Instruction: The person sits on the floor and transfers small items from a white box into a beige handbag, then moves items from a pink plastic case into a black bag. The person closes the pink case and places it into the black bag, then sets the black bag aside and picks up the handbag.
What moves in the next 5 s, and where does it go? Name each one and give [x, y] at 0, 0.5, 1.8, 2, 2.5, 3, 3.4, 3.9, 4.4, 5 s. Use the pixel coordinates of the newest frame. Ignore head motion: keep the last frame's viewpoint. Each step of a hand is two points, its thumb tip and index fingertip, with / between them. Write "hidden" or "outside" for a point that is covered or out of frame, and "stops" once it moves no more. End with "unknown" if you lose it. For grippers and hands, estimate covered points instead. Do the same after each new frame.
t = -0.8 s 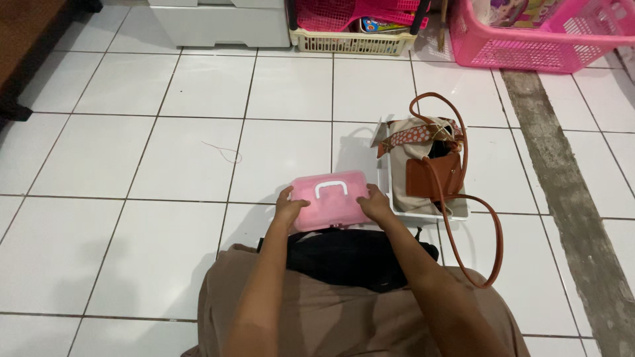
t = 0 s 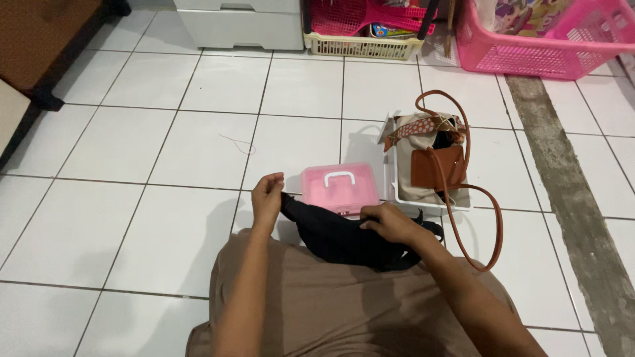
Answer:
black waist bag: [345, 238] [327, 176] [278, 149] [262, 147] [264, 155] [276, 170] stops
beige handbag with brown straps: [430, 159] [430, 159] [430, 159] [430, 159] [430, 159] [418, 166] [374, 159] [364, 156] [369, 158] [445, 119]
white plastic drawer box: [421, 177] [421, 177] [421, 177] [421, 177] [421, 177] [410, 180] [368, 173] [359, 174] [360, 175] [361, 165]
left hand: [280, 182]/[282, 175] [290, 193]/[322, 191] [267, 147]/[253, 147] [251, 150]/[236, 148] [257, 159]/[222, 145] [325, 176]/[311, 155] [338, 186]/[334, 170] [342, 200]/[331, 174] [344, 202]/[334, 176] [332, 185]/[315, 192]
right hand: [363, 226]/[366, 221] [332, 151]/[325, 150] [289, 154]/[290, 148] [276, 153]/[278, 145] [340, 165]/[345, 150] [382, 196]/[384, 169] [337, 194]/[344, 171] [376, 166]/[399, 153] [392, 158]/[393, 166] [497, 127]/[482, 133]

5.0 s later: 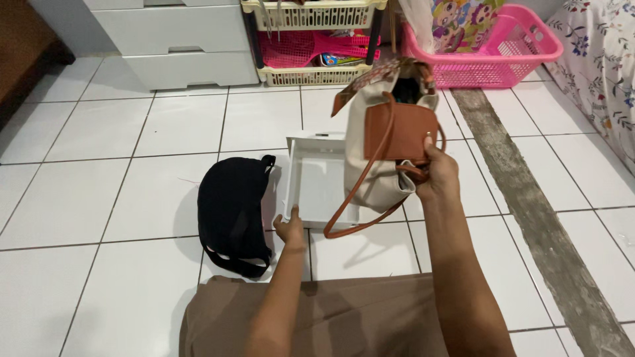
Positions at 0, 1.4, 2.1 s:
beige handbag with brown straps: [391, 134] [342, 253] [336, 247]
white plastic drawer box: [325, 183] [309, 166] [327, 170]
left hand: [296, 207]/[281, 216] [318, 251]/[325, 238] [306, 241]/[326, 228]
right hand: [431, 138]/[420, 145] [326, 208]/[319, 197] [369, 213]/[359, 210]

